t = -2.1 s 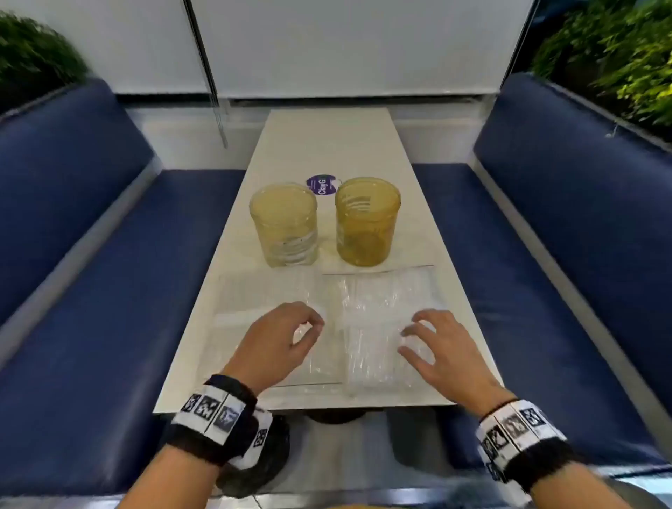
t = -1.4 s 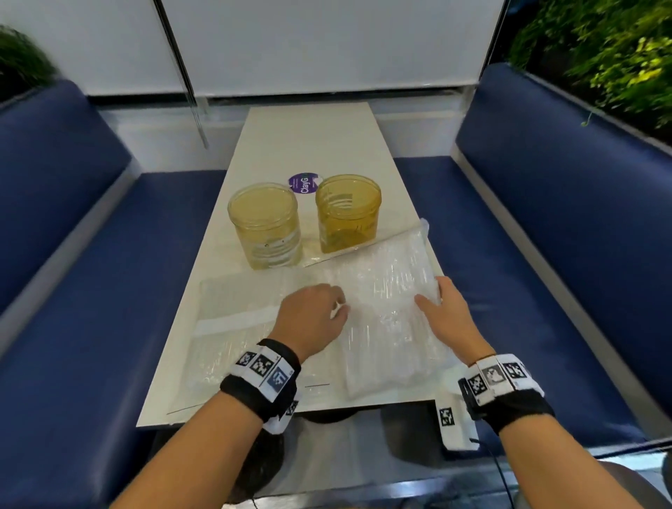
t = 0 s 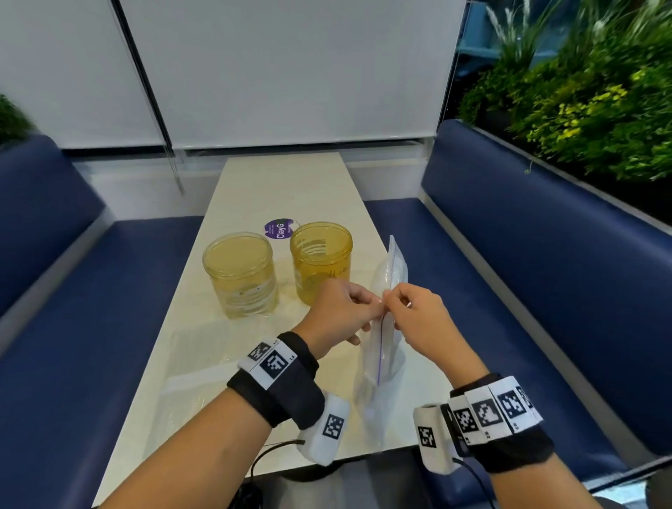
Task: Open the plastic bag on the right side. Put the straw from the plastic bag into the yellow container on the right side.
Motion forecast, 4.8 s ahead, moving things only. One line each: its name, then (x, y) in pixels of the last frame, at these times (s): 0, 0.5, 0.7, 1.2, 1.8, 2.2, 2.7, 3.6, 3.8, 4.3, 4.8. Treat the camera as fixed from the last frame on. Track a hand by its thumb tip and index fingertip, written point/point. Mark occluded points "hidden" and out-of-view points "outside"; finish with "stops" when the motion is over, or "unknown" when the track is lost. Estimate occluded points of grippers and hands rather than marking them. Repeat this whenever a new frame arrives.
clear zip bag with purple seal: (382, 341) (384, 343) (388, 345) (382, 345) (383, 346) (385, 343) (389, 339) (372, 334) (372, 335) (352, 344) (338, 349)
bundle of wrapped straws: hidden hidden hidden hidden hidden hidden hidden hidden hidden (324, 261) (303, 267)
left hand: (381, 303)/(382, 311) (382, 303)/(386, 311) (386, 305)/(390, 318) (377, 294)/(379, 303) (385, 288)/(386, 304) (344, 288)/(358, 281) (329, 289)/(345, 273) (326, 297)/(344, 265) (343, 289)/(332, 262) (361, 263)/(339, 255) (314, 269)/(319, 282)
right hand: (386, 290)/(387, 310) (396, 292)/(392, 313) (387, 291)/(396, 314) (396, 291)/(405, 318) (392, 284)/(397, 311) (441, 300)/(446, 300) (446, 285)/(453, 285) (351, 270)/(356, 257) (352, 266)/(356, 261) (301, 236)/(304, 233) (280, 257)/(299, 258)

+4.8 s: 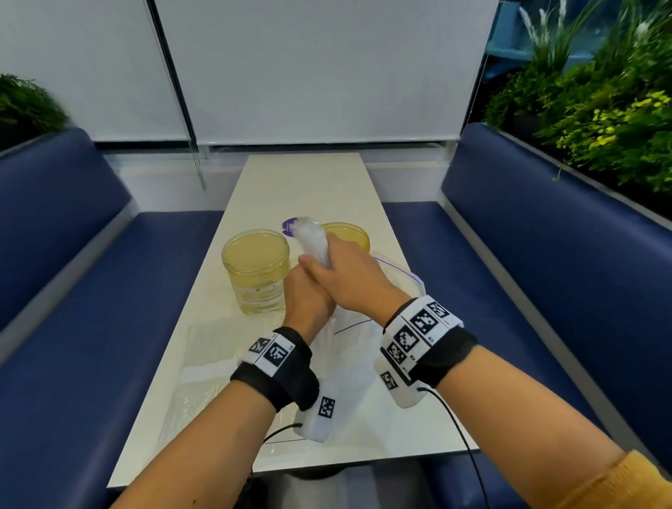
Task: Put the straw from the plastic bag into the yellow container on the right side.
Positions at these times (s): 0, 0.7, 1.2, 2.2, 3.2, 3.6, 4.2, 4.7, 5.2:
clear zip bag with purple seal: (352, 352) (331, 355) (308, 350) (326, 349) (333, 361) (328, 364) (324, 363) (320, 375) (326, 375)
bundle of wrapped straws: (320, 268) (311, 150) (336, 192) (332, 225) (332, 225) (332, 225) (332, 225) (332, 225) hidden
bundle of wrapped straws: hidden hidden hidden hidden hidden (291, 274) (287, 279) (290, 252) (298, 203)
left hand: (331, 270)/(336, 283) (332, 294)/(302, 275) (278, 295)/(264, 281) (275, 280)/(292, 260) (332, 305)/(308, 268) (323, 288)/(315, 282) (297, 275)/(304, 270) (324, 294)/(316, 285) (316, 301)/(302, 289)
right hand: (299, 257)/(316, 258) (301, 97)/(303, 102) (329, 167)/(335, 154) (292, 274)/(303, 261) (280, 262)/(286, 254) (260, 258)/(275, 258) (263, 272)/(270, 273) (249, 229)/(271, 223) (277, 147)/(288, 150)

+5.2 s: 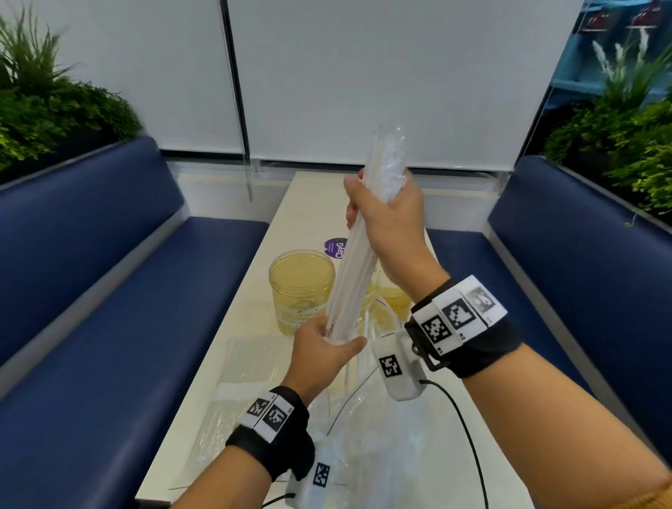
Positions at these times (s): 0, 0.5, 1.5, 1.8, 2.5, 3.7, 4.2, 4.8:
clear zip bag with purple seal: (370, 420) (357, 392) (359, 379) (362, 382) (366, 404) (366, 411) (361, 414) (363, 402)
bundle of wrapped straws: (363, 236) (398, 208) (379, 263) hidden hidden hidden hidden hidden
bundle of wrapped straws: hidden hidden hidden hidden hidden (331, 310) (334, 296) (400, 193)
left hand: (365, 336)/(350, 321) (335, 327)/(331, 319) (331, 315)/(337, 306) (324, 317)/(339, 301) (337, 325)/(342, 301) (349, 306)/(353, 312) (361, 326)/(356, 318) (344, 329)/(338, 324)
right hand: (350, 178)/(360, 182) (384, 157)/(400, 151) (384, 243)/(383, 246) (357, 242)/(362, 255) (358, 331)/(368, 331) (303, 280)/(325, 239) (315, 265)/(317, 280) (403, 116)/(405, 128)

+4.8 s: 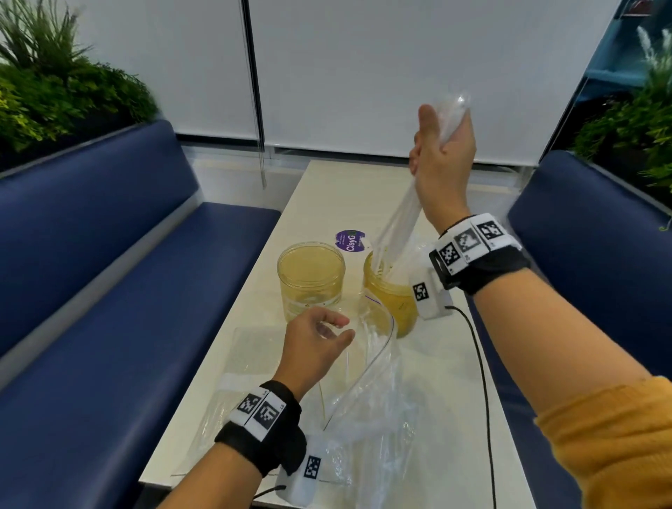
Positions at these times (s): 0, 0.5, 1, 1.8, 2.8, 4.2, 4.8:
clear zip bag with purple seal: (368, 404) (361, 380) (369, 373) (375, 375) (369, 411) (381, 397) (376, 397)
bundle of wrapped straws: (418, 189) (394, 238) hidden hidden hidden hidden hidden
left hand: (352, 328)/(345, 322) (341, 309)/(340, 303) (348, 303)/(350, 300) (349, 308)/(363, 294) (345, 327)/(354, 302) (350, 300)/(363, 302) (353, 305)/(352, 320)
right hand: (426, 105)/(427, 118) (387, 209)/(394, 209) (393, 211)/(402, 197) (372, 242)/(385, 262) (374, 345)/(382, 341) (318, 299)/(332, 317) (308, 272)/(308, 255)

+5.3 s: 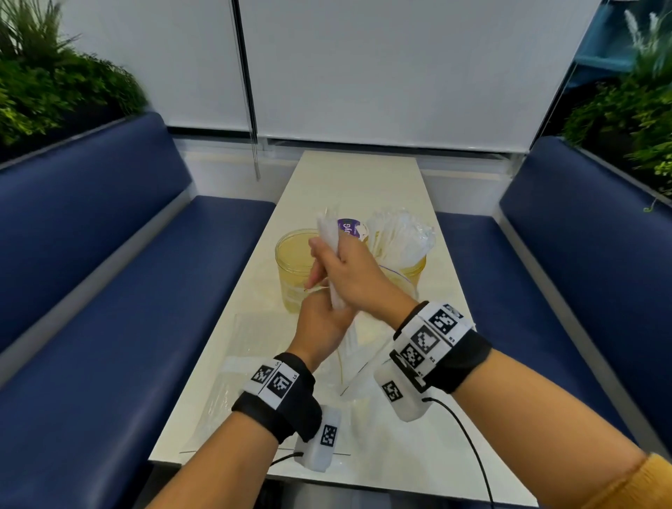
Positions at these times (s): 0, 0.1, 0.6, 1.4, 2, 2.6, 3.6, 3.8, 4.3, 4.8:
clear zip bag with purple seal: (368, 378) (369, 376) (356, 357) (361, 344) (374, 342) (379, 360) (365, 357) (361, 348) (368, 330) (383, 340)
bundle of wrapped straws: (334, 273) (340, 245) (393, 195) (384, 246) hidden hidden hidden hidden hidden hidden
thin bundle of wrapped straws: hidden hidden hidden hidden hidden hidden (396, 176) (392, 206) hidden hidden
left hand: (362, 295)/(357, 303) (363, 301)/(349, 318) (341, 296)/(340, 300) (335, 281)/(337, 284) (333, 301)/(362, 268) (339, 312)/(378, 281) (343, 305)/(333, 287) (340, 293)/(334, 278) (345, 285)/(346, 272) (355, 291)/(359, 260)
right hand: (311, 238)/(313, 258) (320, 201)/(318, 222) (386, 147)/(381, 161) (391, 214)/(391, 217) (355, 262)/(376, 276) (346, 360)/(345, 352) (399, 130)/(396, 138) (384, 180)/(388, 183) (379, 227)/(391, 212) (375, 261)/(377, 274)

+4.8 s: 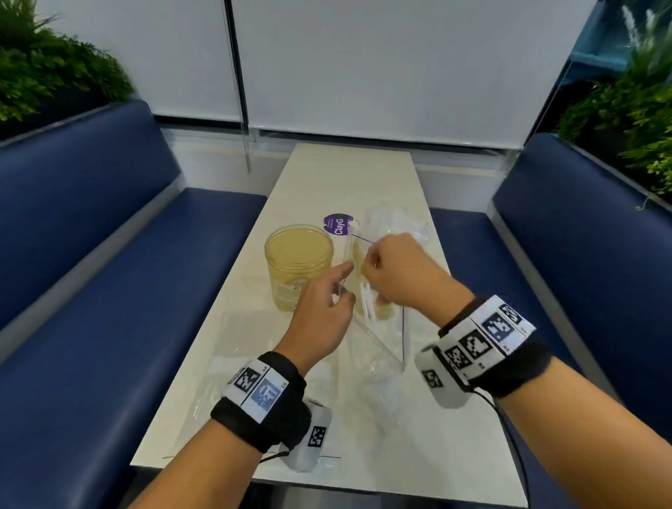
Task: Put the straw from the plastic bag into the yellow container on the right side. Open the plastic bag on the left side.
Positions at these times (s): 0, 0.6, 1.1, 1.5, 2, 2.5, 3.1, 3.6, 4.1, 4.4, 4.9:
clear zip bag with purple seal: (376, 341) (368, 350) (356, 363) (358, 350) (331, 329) (345, 319) (345, 327) (343, 351) (369, 395) stops
clear zip bag of transparent straws: (254, 378) (254, 378) (254, 378) (254, 378) (254, 378) (254, 378) (254, 378) (254, 378) (254, 378) (254, 378) (242, 364)
few wrapped straws: hidden hidden (370, 288) (413, 154) (387, 206) (399, 208) hidden hidden hidden hidden hidden
left hand: (347, 291)/(352, 258) (350, 349)/(369, 303) (339, 339)/(336, 296) (329, 343)/(329, 300) (304, 326)/(308, 284) (312, 309)/(320, 271) (306, 303)/(315, 269) (284, 323)/(303, 289) (305, 341)/(299, 315) (246, 497)/(264, 437) (221, 331)/(227, 332)
right hand: (368, 260)/(371, 272) (361, 343)/(367, 345) (349, 261)/(357, 290) (397, 139)/(384, 176) (367, 208)/(381, 216) (379, 198)/(414, 158) (387, 210)/(393, 199) (392, 216)/(395, 201) (343, 347)/(336, 329) (349, 355)/(344, 337) (335, 375)/(337, 357)

